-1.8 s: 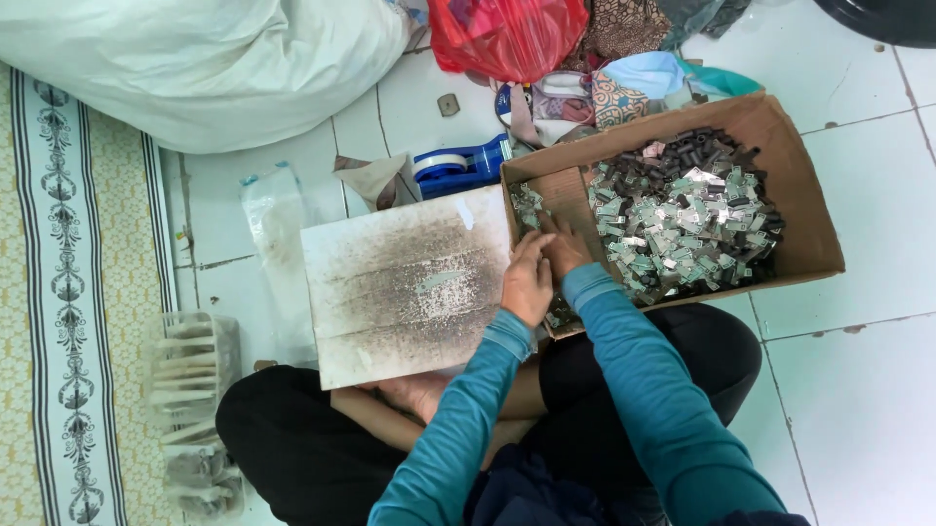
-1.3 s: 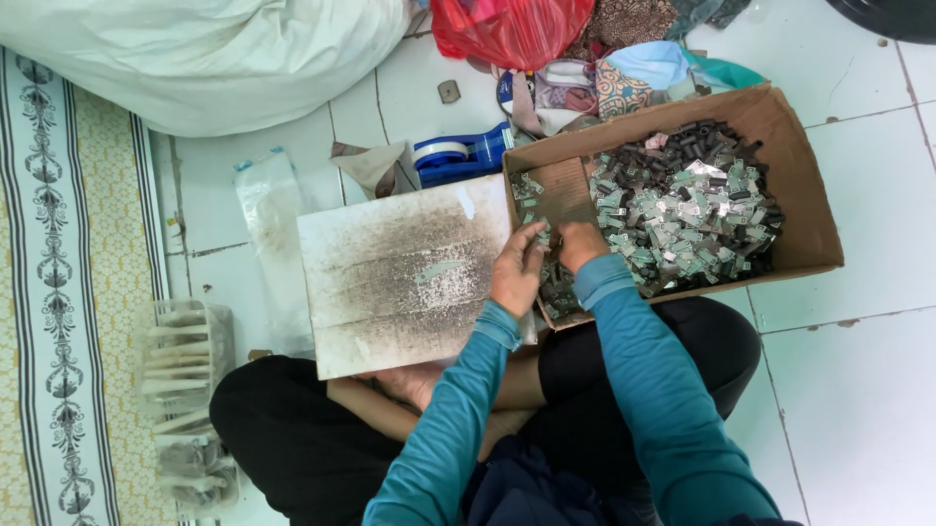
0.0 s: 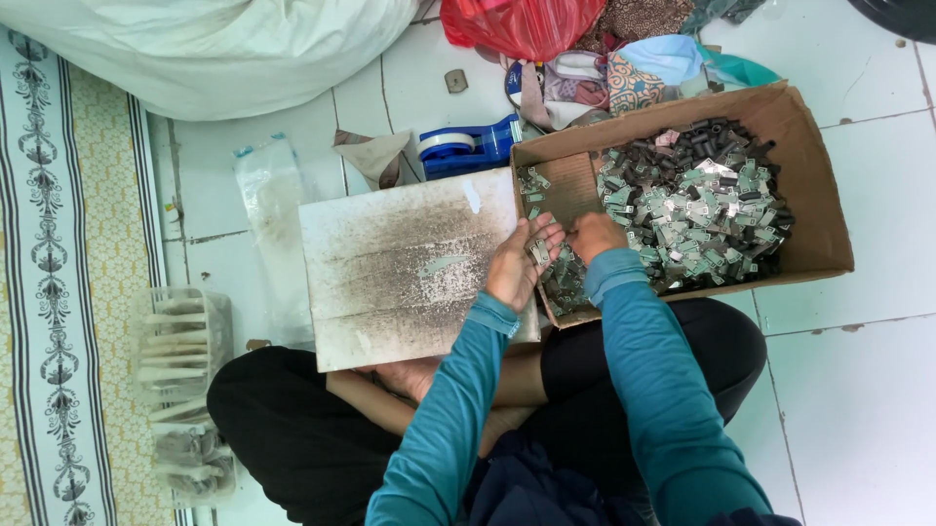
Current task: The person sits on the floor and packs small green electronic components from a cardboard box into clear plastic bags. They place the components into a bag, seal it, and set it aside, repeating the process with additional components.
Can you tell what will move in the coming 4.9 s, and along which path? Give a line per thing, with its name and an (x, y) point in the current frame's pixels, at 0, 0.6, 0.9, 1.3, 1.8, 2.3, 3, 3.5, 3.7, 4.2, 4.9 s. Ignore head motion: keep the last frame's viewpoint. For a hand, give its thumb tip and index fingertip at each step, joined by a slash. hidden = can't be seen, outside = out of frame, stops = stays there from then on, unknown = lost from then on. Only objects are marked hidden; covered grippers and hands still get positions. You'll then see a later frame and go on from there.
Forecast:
handful of small green components: (540, 248) (541, 246) (539, 247) (541, 246) (539, 243) (540, 244) (539, 243) (506, 253) (439, 274) (426, 272) (426, 272)
left hand: (520, 220)/(547, 214) (520, 220)/(547, 215) (520, 222)/(545, 216) (518, 225)/(543, 216) (514, 224)/(539, 215) (515, 225)/(539, 216) (511, 226)/(537, 215) (467, 242)/(496, 226) (393, 267)/(423, 244) (501, 233)/(527, 221) (563, 209)/(561, 212)
right hand: (570, 242)/(571, 238) (577, 239)/(574, 227) (563, 244)/(568, 247) (562, 249)/(567, 249) (571, 233)/(572, 228) (570, 240)/(571, 221) (557, 238)/(570, 231) (503, 251)/(508, 244) (443, 274)/(439, 263) (557, 235)/(554, 223) (569, 252)/(567, 256)

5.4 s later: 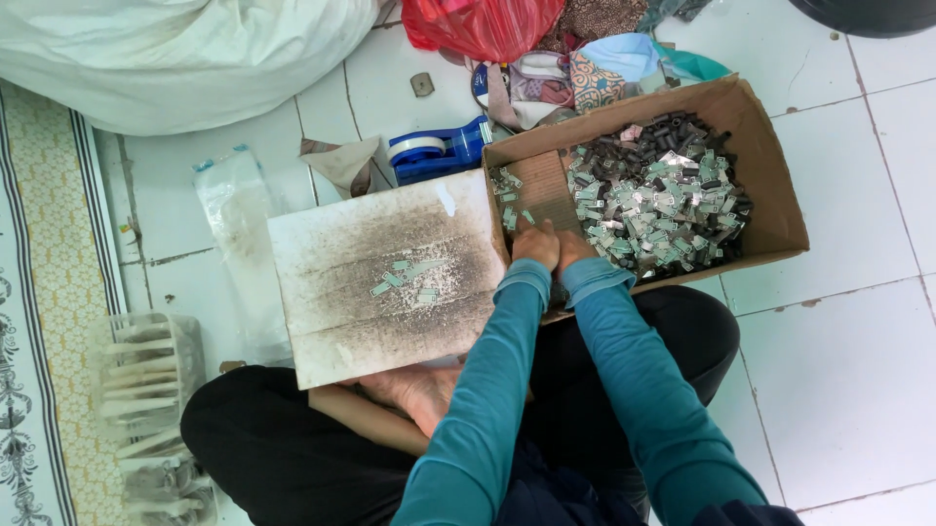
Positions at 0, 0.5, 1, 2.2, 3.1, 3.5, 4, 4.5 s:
handful of small green components: hidden hidden (551, 233) (531, 231) (527, 232) (526, 233) (408, 284) (395, 281)
left hand: (548, 219)/(519, 219) (542, 261)/(536, 253) (548, 241)/(550, 223) (512, 208)/(536, 203) (509, 211)/(528, 199) (502, 212)/(525, 200) (378, 268)/(388, 249) (487, 228)/(507, 208)
right hand: (553, 249)/(551, 262) (560, 253)/(563, 259) (552, 240)/(550, 226) (563, 226)/(559, 214) (571, 224)/(569, 220) (538, 224)/(534, 213) (430, 284)/(414, 268) (528, 233)/(524, 216)

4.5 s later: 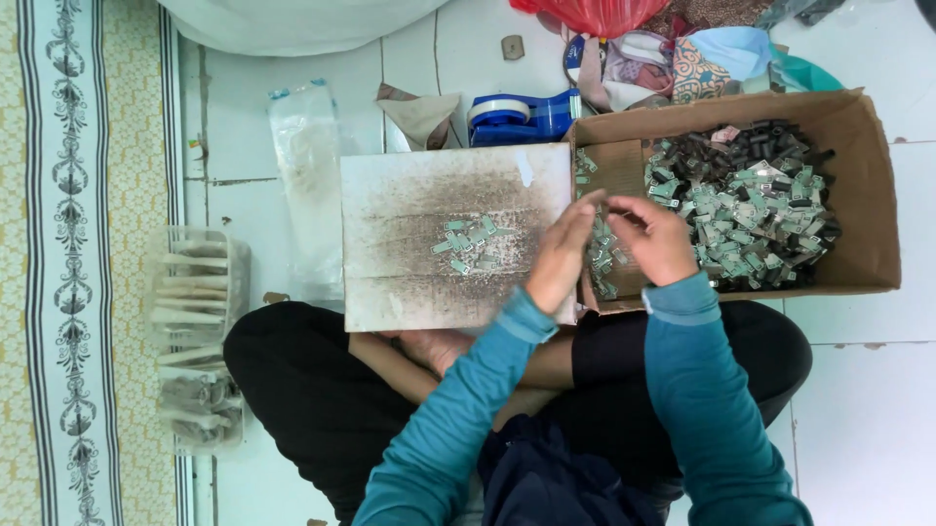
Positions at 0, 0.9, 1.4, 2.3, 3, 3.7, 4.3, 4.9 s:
handful of small green components: hidden hidden (628, 215) (607, 222) (612, 220) (606, 222) stops
left hand: (585, 204)/(604, 188) (617, 187)/(610, 186) (605, 189)/(603, 188) (590, 189)/(607, 187) stops
right hand: (610, 219)/(610, 201) (607, 238)/(604, 232) (632, 223)/(627, 223) (608, 241)/(610, 244) (645, 215)/(634, 192) (602, 244)/(601, 243) (620, 237)/(612, 234) (630, 216)/(631, 210)

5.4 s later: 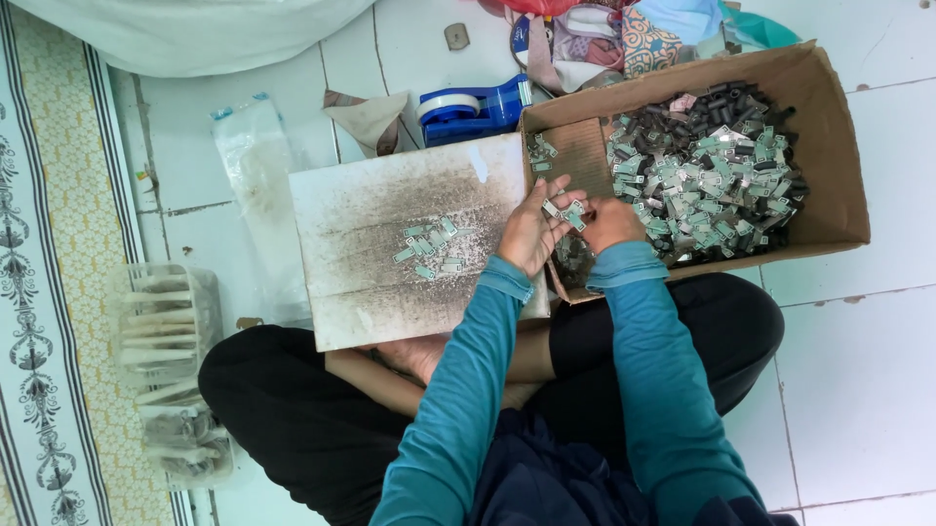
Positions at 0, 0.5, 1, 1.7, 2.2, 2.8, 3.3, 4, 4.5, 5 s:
handful of small green components: (567, 213) (559, 214) (430, 245) hidden hidden hidden hidden hidden hidden hidden
left hand: (537, 180)/(566, 176) (524, 190)/(556, 180) (400, 242)/(422, 216) (587, 190)/(586, 190) (566, 173)/(574, 174) (556, 177)/(575, 179) (559, 175)/(566, 173) (556, 176)/(548, 173) (556, 175)/(540, 174) (539, 176)/(559, 168)
right hand: (587, 223)/(584, 216) (585, 207)/(589, 199) (456, 243)/(459, 230) (597, 241)/(589, 229) (607, 214)/(603, 212) (597, 210)/(592, 205) (610, 204)/(619, 201) (603, 193)/(610, 194) (560, 196)/(566, 181) (584, 188)/(582, 175)

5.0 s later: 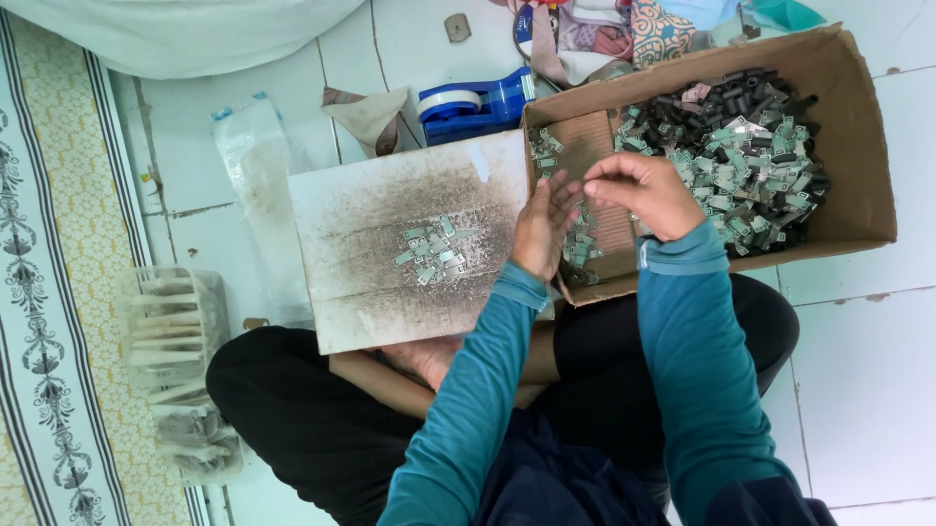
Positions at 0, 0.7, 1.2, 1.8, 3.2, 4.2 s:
right hand: (585, 190)/(583, 177) (618, 181)/(613, 175) (591, 210)/(592, 194) (576, 203)/(580, 189) (590, 214)/(592, 210) (591, 185)/(589, 159)

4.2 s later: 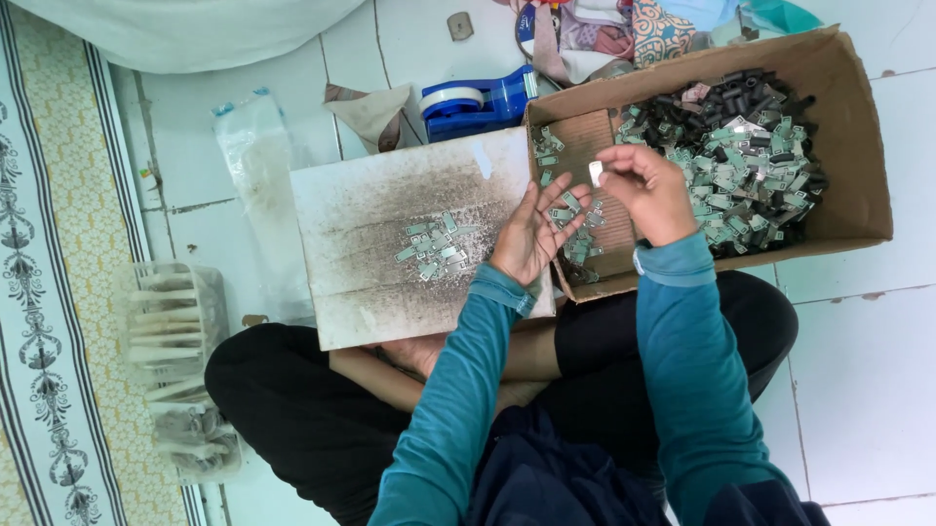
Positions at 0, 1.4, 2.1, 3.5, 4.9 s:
handful of small green components: (565, 209) (406, 269) hidden hidden hidden
small clear plastic bag: hidden hidden (258, 298) (295, 365) (350, 411)
left hand: (530, 183)/(568, 175) (364, 261)/(415, 231) (265, 276)/(246, 265) (243, 368)/(192, 337) (328, 416)/(316, 392)
right hand: (596, 180)/(594, 154) (454, 241)/(445, 233) (273, 274)/(272, 269) (304, 346)/(311, 342) (354, 412)/(343, 412)

